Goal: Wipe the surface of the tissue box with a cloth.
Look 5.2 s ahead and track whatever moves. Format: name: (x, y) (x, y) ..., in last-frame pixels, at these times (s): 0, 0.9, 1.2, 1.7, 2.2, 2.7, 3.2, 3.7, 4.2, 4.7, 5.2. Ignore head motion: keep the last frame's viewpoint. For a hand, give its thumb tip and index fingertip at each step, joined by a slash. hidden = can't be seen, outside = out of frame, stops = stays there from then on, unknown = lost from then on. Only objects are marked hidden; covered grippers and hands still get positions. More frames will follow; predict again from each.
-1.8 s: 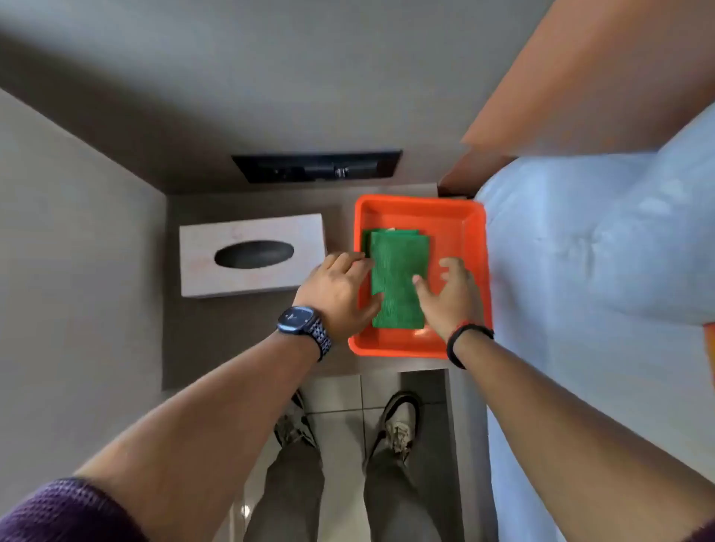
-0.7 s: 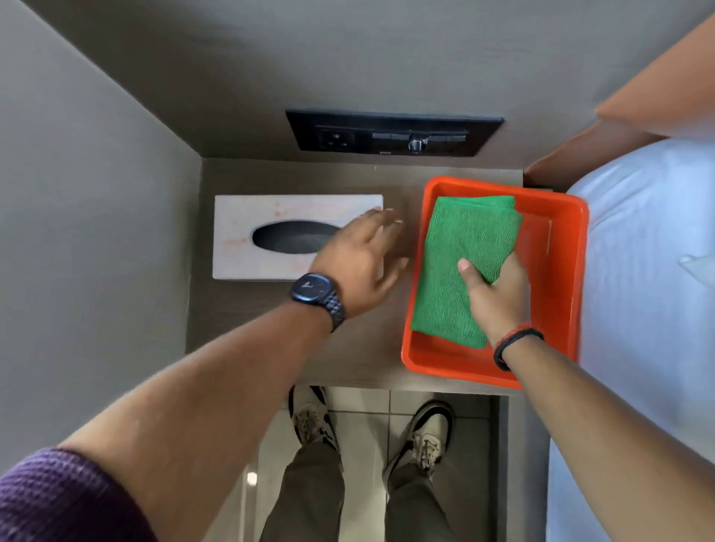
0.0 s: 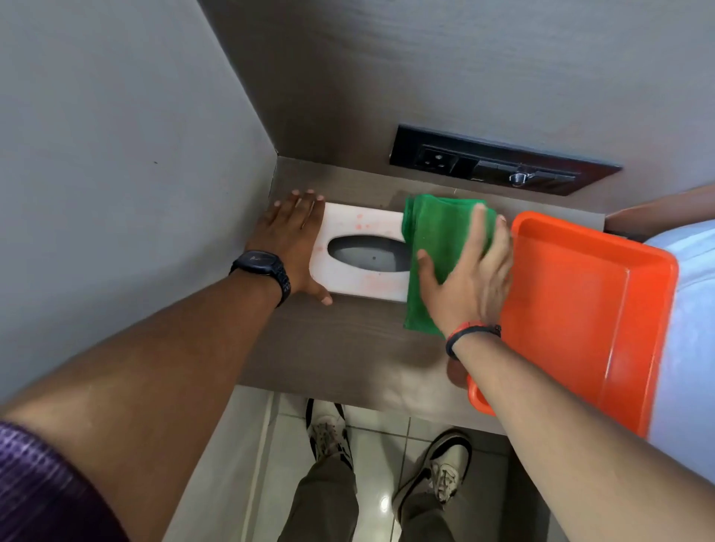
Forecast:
green cloth: (445, 257) (418, 248) (429, 244) (375, 237) (404, 242) (377, 243) (363, 243) (352, 245) (303, 246) (292, 247) (330, 244)
left hand: (330, 301)/(319, 193) (324, 304)/(316, 197) (325, 304)/(316, 197) (331, 300)/(318, 196) (329, 302)/(317, 192) (333, 303)/(301, 178) (323, 295)/(289, 178) (395, 245)/(372, 195) (319, 241)/(314, 194) (313, 245)/(308, 199) (348, 243)/(349, 197)
right hand: (424, 256)/(476, 215) (410, 266)/(418, 231) (400, 252)/(421, 219) (365, 263)/(370, 228) (383, 247)/(397, 213) (379, 263)/(379, 227) (341, 244)/(351, 210) (422, 245)/(433, 213) (425, 246)/(436, 213) (385, 244)/(388, 209) (431, 249)/(430, 215)

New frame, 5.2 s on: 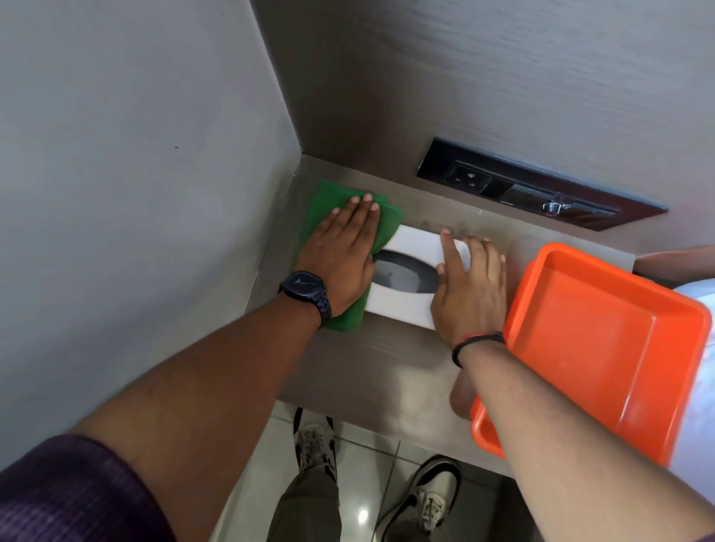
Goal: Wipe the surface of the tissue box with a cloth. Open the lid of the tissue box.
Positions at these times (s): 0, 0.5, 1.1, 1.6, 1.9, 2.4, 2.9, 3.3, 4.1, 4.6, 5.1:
green cloth: (346, 251) (361, 258) (339, 261) (337, 266) (397, 295) (570, 370) (567, 364) (567, 357) stops
white tissue box lid with oval slot: (393, 270) (406, 274) (405, 272) (405, 272) (405, 272) (405, 272) (405, 272) (403, 271) (405, 260) (410, 253) (397, 271)
left hand: (364, 253)/(372, 205) (386, 268)/(392, 217) (348, 230)/(352, 196) (335, 220)/(384, 211) (415, 251)/(427, 234) (609, 330)/(630, 313) (546, 352)/(572, 308) (393, 240)/(356, 215) (366, 242)/(331, 210) (372, 233)/(335, 203) (353, 261)/(305, 230)
right hand: (449, 269)/(453, 234) (459, 270)/(463, 234) (386, 273)/(416, 260) (339, 276)/(350, 269) (424, 296)/(435, 290) (584, 377)/(584, 371) (547, 379)/(590, 352) (492, 294)/(517, 288) (449, 270)/(480, 269) (454, 260)/(485, 258) (448, 293)/(488, 292)

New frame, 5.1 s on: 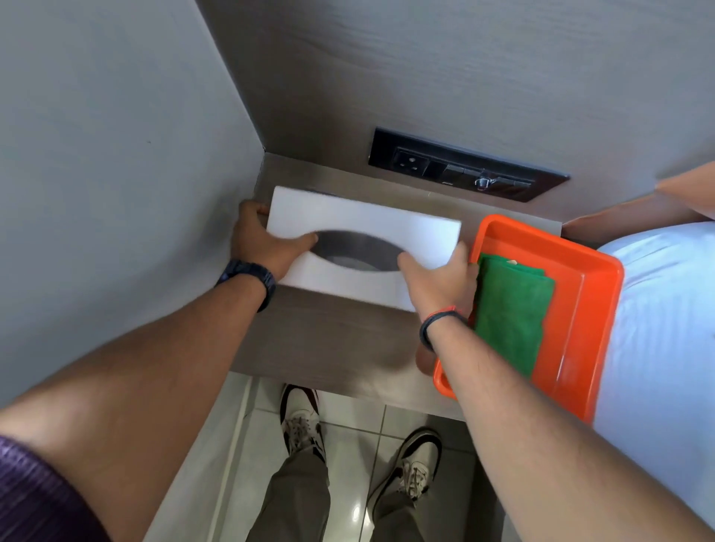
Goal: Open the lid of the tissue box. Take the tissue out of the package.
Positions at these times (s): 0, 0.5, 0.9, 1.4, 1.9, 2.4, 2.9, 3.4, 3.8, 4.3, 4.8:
white tissue box lid with oval slot: (357, 249) (334, 319) stops
left hand: (316, 240)/(271, 216) (301, 308)/(258, 284) (359, 293)/(330, 220) (712, 413)/(675, 398) outside outside unknown
right hand: (400, 261)/(436, 259) (374, 321)/(414, 312) (399, 299)/(440, 247) outside outside outside unknown

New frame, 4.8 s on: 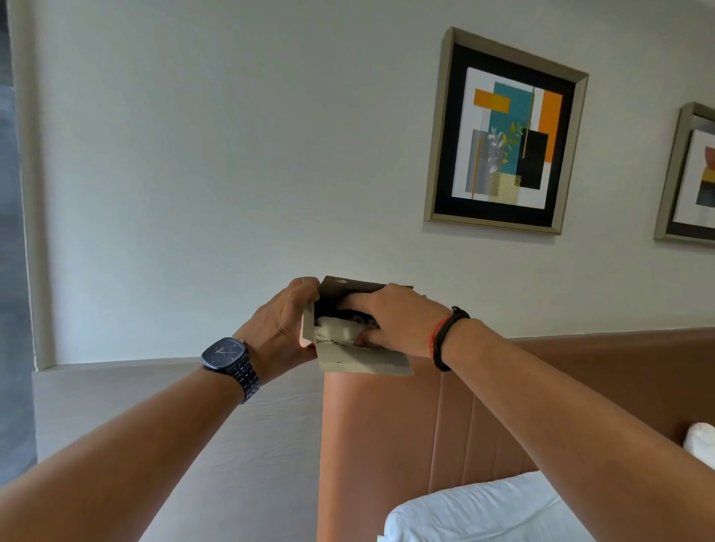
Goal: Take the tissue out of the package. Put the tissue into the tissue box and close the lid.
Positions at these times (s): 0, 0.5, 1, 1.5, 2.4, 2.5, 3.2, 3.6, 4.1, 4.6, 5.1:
orange cardboard tissue package: (360, 327) (367, 327) (368, 322) (340, 343) (360, 350) (375, 379) outside outside outside outside hidden
stack of white tissues: (341, 331) (337, 324) (348, 316) (358, 247) (387, 317) (398, 349) outside outside outside outside outside
left hand: (332, 351)/(320, 299) (334, 358)/(328, 294) (341, 349)/(337, 266) (332, 346)/(280, 256) (351, 350)/(317, 353) (365, 378)/(330, 381) outside outside outside outside outside
right hand: (353, 338)/(335, 308) (367, 326)/(345, 332) (368, 310)/(352, 293) (411, 216)/(387, 207) (423, 335)/(432, 326) (433, 361)/(438, 354) outside outside outside outside outside

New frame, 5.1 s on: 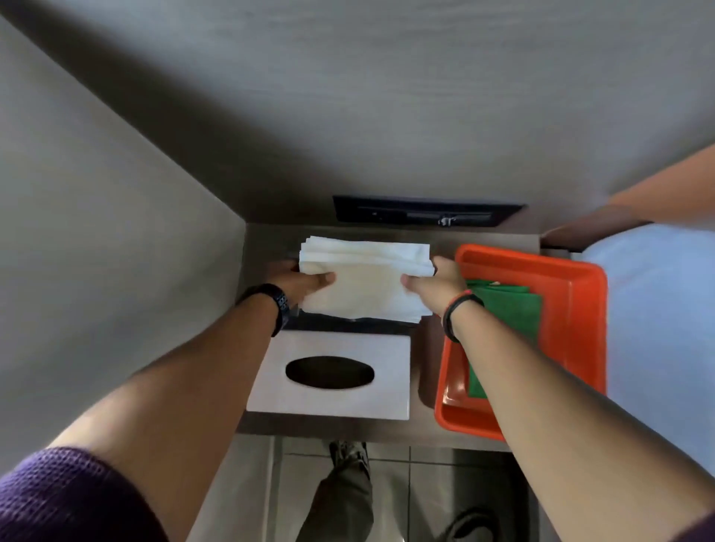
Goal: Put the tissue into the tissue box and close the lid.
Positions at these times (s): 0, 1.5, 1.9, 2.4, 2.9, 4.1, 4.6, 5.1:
white tissue box lid with oval slot: (330, 372) (330, 372) (330, 372) (330, 372) (333, 363) (347, 283) stops
stack of white tissues: (365, 279) (354, 290) (354, 289) (350, 284) stops
left hand: (336, 277)/(327, 270) (333, 304)/(337, 260) (336, 302)/(337, 258) (313, 333)/(255, 303) (294, 350)/(268, 346) (308, 275)/(280, 266) (311, 275)/(283, 266) (342, 307)/(311, 242)
right hand: (400, 279)/(405, 271) (369, 301)/(359, 269) (369, 300)/(358, 266) (393, 315)/(415, 304) (376, 361)/(402, 355) (387, 281)/(412, 279) (389, 285)/(417, 285) (355, 283)/(360, 278)

